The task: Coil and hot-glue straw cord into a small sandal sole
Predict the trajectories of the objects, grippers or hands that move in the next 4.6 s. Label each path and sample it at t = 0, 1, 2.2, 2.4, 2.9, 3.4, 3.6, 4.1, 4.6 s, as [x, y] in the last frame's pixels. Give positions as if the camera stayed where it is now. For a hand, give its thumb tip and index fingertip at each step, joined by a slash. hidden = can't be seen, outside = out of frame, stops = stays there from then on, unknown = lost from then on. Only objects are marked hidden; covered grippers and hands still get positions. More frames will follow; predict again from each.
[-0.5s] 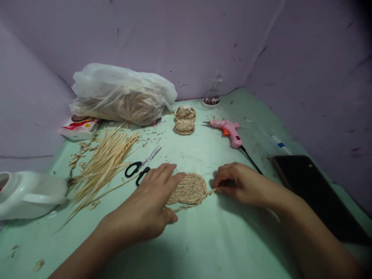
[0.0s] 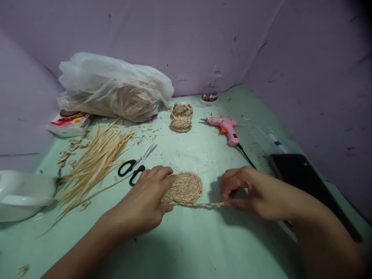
coiled straw sandal sole with cord tail: [177, 188] [178, 189] [175, 190] [173, 190] [166, 188] [166, 189] [166, 189] [174, 192] [173, 193]
left hand: [169, 205]/[180, 180] [168, 204]/[180, 182] [166, 205]/[172, 169] [167, 205]/[168, 168] [166, 207]/[159, 161] [162, 208]/[166, 168] [165, 206]/[166, 171] [154, 206]/[170, 186] [159, 193]/[153, 194]
right hand: [230, 204]/[227, 210] [203, 172]/[196, 168] [184, 177]/[177, 174] [174, 191]/[175, 174] [170, 202]/[169, 178] [169, 202]/[168, 177] [170, 200]/[169, 174] [213, 190]/[197, 181] [204, 200]/[200, 197]

